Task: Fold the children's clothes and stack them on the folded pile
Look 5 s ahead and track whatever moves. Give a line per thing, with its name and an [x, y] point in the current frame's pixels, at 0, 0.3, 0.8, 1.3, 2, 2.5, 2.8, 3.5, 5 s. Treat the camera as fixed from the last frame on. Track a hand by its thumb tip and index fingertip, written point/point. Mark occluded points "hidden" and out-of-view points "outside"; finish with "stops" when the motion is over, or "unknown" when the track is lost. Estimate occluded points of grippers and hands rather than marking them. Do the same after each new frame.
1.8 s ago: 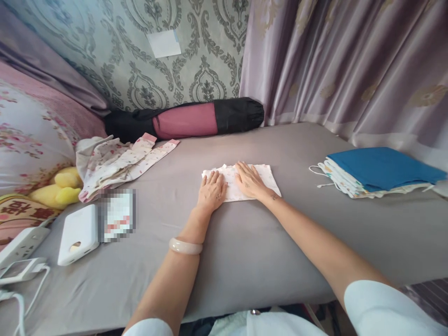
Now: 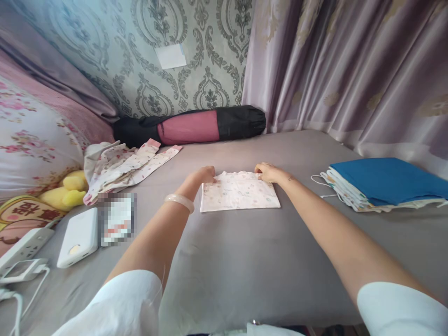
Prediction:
pale pink folded baby garment: [239, 191] [239, 190] [240, 192] [240, 182] [240, 191] stops
left hand: [214, 181]/[215, 176] [214, 183]/[213, 180] [213, 183]/[214, 179] [210, 168]/[209, 169] [204, 199]/[217, 197] [201, 204]/[214, 203] [224, 189]/[227, 182] [234, 185]/[233, 177] [223, 183]/[216, 177]
right hand: [260, 178]/[255, 174] [259, 179]/[255, 176] [259, 177]/[256, 174] [266, 165]/[264, 162] [276, 195]/[264, 195] [277, 200]/[263, 199] [254, 188]/[244, 182] [238, 186]/[236, 176] [251, 182]/[254, 174]

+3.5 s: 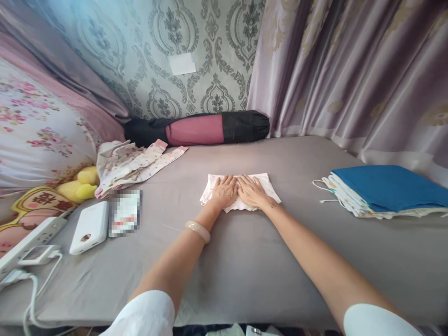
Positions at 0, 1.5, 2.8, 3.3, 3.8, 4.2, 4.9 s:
left hand: [236, 186]/[235, 179] [225, 184]/[219, 178] [187, 177]/[190, 176] stops
right hand: [240, 188]/[238, 178] [253, 185]/[256, 177] [242, 185]/[244, 178] [229, 185]/[233, 177] [221, 186]/[225, 177] [216, 187]/[220, 178] [202, 187]/[205, 179]

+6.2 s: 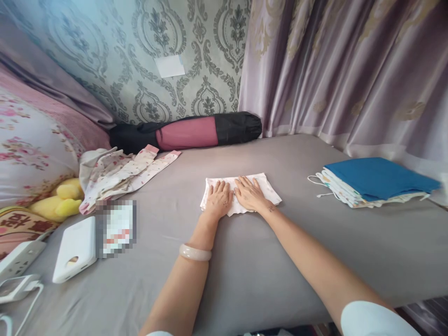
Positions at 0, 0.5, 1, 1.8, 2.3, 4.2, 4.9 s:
pale pink folded baby garment: [239, 193] [239, 193] [239, 193] [239, 193] [239, 193] [240, 194] [259, 187]
left hand: [232, 192]/[229, 185] [237, 194]/[232, 185] [223, 189]/[215, 182] [234, 191]/[231, 182] [232, 191]/[230, 182] unknown
right hand: [237, 189]/[235, 180] [245, 186]/[244, 179] [254, 183]/[257, 176] [240, 189]/[238, 179] [236, 191]/[234, 181] [268, 188]/[267, 191] [285, 181]/[285, 182]

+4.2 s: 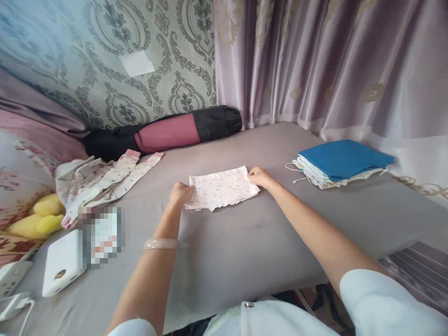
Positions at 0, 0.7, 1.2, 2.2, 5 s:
pale pink folded baby garment: [221, 189] [232, 182] [308, 151] [348, 152] hidden
right hand: [248, 180]/[248, 182] [261, 172]/[261, 172] [341, 134]/[340, 135] [376, 134]/[377, 137] [225, 187]/[228, 178]

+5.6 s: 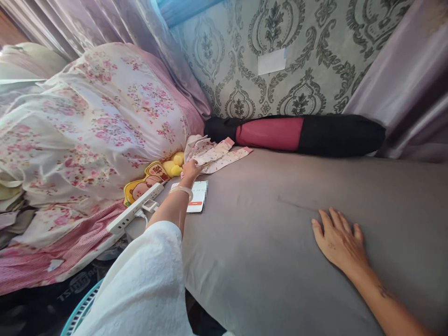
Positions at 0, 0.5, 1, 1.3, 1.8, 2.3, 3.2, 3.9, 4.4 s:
white printed long-sleeved baby shirt: [204, 158] [221, 160] [244, 164] [277, 184] [294, 198] [336, 209] [340, 218] [337, 214] [333, 218]
right hand: [317, 222]/[320, 212] [317, 222]/[320, 212] [317, 222]/[321, 212] [319, 217]/[325, 203] [337, 218]/[329, 214] [431, 228]/[407, 214] [375, 219]/[368, 217] [379, 222]/[372, 223] [374, 225]/[368, 227]

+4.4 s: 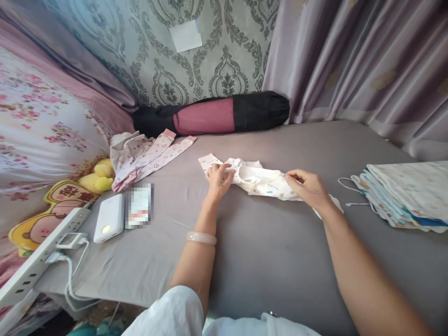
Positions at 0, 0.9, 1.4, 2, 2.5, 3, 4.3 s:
white printed long-sleeved baby shirt: [260, 181] [254, 202] [258, 162] [257, 165] [252, 161] [247, 208] [247, 196]
left hand: [233, 171]/[232, 167] [194, 147]/[196, 149] [206, 124]/[207, 127] [211, 117]/[211, 121] [201, 122]/[208, 122] [191, 134]/[199, 137] [231, 161]/[227, 163]
right hand: [286, 177]/[285, 179] [336, 143]/[333, 140] [334, 116]/[325, 125] [318, 110]/[311, 116] [323, 109]/[309, 115] [314, 129]/[312, 137] [263, 161]/[264, 163]

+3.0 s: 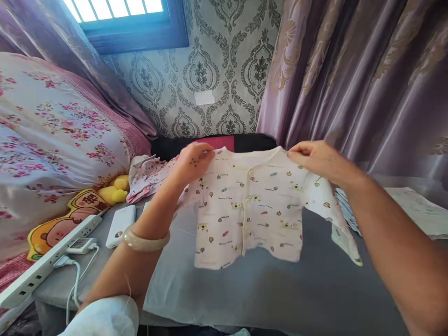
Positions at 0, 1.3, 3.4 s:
left hand: [214, 155]/[216, 157] [231, 182]/[227, 184] unknown
right hand: [286, 156]/[286, 161] [258, 183]/[259, 185] [279, 218]/[285, 225]

